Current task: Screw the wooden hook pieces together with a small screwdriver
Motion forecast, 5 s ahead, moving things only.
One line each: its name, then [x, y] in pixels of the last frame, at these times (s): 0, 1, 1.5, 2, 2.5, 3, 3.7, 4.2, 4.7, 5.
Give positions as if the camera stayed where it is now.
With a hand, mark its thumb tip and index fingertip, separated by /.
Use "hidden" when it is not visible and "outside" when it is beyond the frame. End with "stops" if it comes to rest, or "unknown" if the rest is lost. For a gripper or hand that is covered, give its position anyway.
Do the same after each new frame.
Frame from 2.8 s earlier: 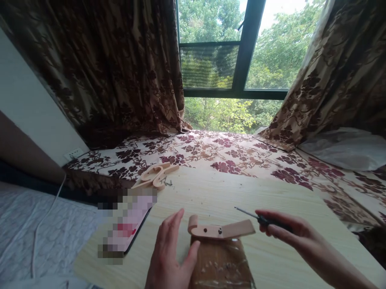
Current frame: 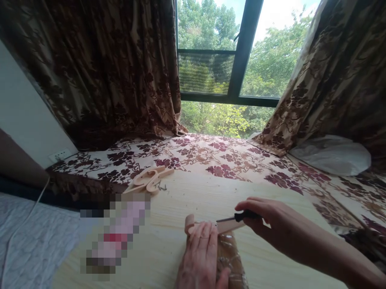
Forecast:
small black-handled screwdriver: [239, 217] [220, 208] [218, 211] [219, 212] [218, 211] [219, 212] stops
left hand: [217, 265]/[218, 228] [222, 273]/[222, 228] [227, 269]/[222, 229] [236, 269]/[223, 229] [235, 267]/[222, 229] [227, 265]/[221, 228] [223, 253]/[217, 228] unknown
right hand: [247, 217]/[235, 215] [226, 209]/[222, 213] [223, 204]/[222, 209] [220, 206]/[221, 209] [219, 204]/[221, 206] [219, 203]/[222, 206] [220, 202]/[219, 202] [217, 201]/[216, 201] [217, 205]/[217, 205] [218, 203]/[219, 206]

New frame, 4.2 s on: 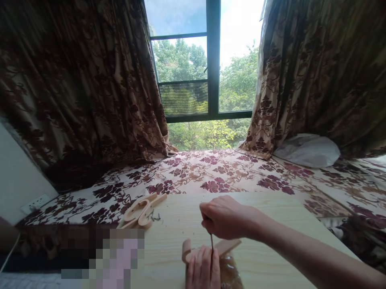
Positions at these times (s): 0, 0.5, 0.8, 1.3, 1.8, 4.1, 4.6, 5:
right hand: [207, 222]/[208, 222] [208, 226]/[209, 226] [209, 224]/[211, 227] [210, 223]/[213, 225] [211, 226]/[214, 230] [210, 230]/[208, 229] [208, 230]/[210, 229] [212, 229]/[213, 228]

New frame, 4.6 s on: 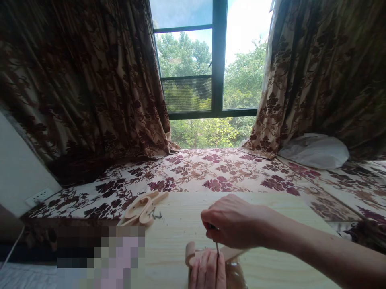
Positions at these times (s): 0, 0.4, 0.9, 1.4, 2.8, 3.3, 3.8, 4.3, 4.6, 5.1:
small black-handled screwdriver: [216, 238] [217, 236] [222, 232] [245, 229] [258, 256] [267, 258] [279, 260] [255, 230] [234, 230] [222, 235]
tape-wrapped brown block: [229, 276] [229, 276] [229, 276] [229, 276] [218, 286] outside outside outside outside outside
right hand: [213, 232]/[215, 232] [217, 231]/[218, 230] [224, 226]/[227, 229] [251, 230]/[240, 222] [238, 271]/[232, 244] unknown

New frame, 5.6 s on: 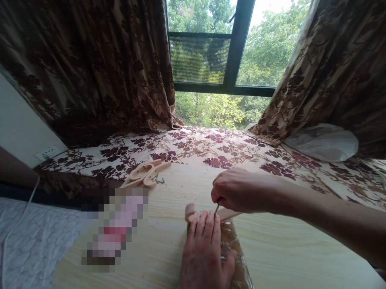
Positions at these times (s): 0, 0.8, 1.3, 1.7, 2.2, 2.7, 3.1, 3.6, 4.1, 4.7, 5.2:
right hand: [227, 199]/[227, 208] [222, 195]/[217, 199] [223, 195]/[218, 198] [224, 197]/[217, 198] [225, 196]/[217, 196] [221, 194]/[215, 196] [223, 195]/[216, 197] [223, 195]/[215, 197] [221, 195]/[213, 195] [220, 196]/[214, 199] [222, 195]/[217, 197]

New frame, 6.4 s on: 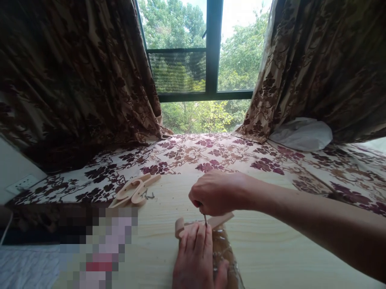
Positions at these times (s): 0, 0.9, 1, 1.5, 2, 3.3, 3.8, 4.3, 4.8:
small black-handled screwdriver: [204, 214] [206, 211] [206, 211] [204, 210] [207, 211] [206, 221] [205, 223] [204, 224] [204, 219]
left hand: [219, 258]/[210, 229] [218, 259]/[211, 229] [218, 259]/[211, 229] [219, 259]/[211, 229] [218, 259]/[211, 230] [211, 262]/[212, 233] [216, 262]/[208, 235] [214, 267]/[207, 232] [224, 260]/[209, 230]
right hand: [206, 206]/[203, 209] [208, 206]/[207, 206] [207, 206]/[205, 204] [201, 199]/[205, 202] [208, 203]/[209, 203] [198, 197]/[199, 200] [195, 200]/[197, 203] [196, 200]/[200, 202] [199, 209]/[202, 208]

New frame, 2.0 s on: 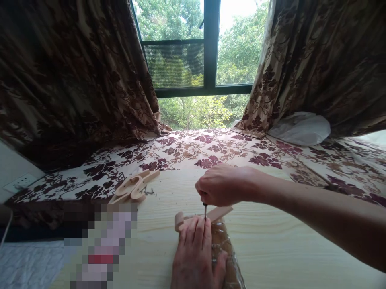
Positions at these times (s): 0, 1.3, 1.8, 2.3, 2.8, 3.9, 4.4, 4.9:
small black-handled screwdriver: [206, 205] [205, 214] [204, 216] [203, 217] [203, 213] [202, 209] stops
left hand: [217, 250]/[211, 222] [211, 253]/[211, 225] [215, 253]/[207, 227] [214, 258]/[206, 225] [223, 250]/[208, 222] unknown
right hand: [206, 197]/[208, 197] [197, 192]/[198, 195] [194, 194]/[196, 197] [195, 194]/[199, 196] [198, 203]/[201, 202] [198, 201]/[199, 201] [200, 201]/[201, 201] [197, 201]/[199, 200]

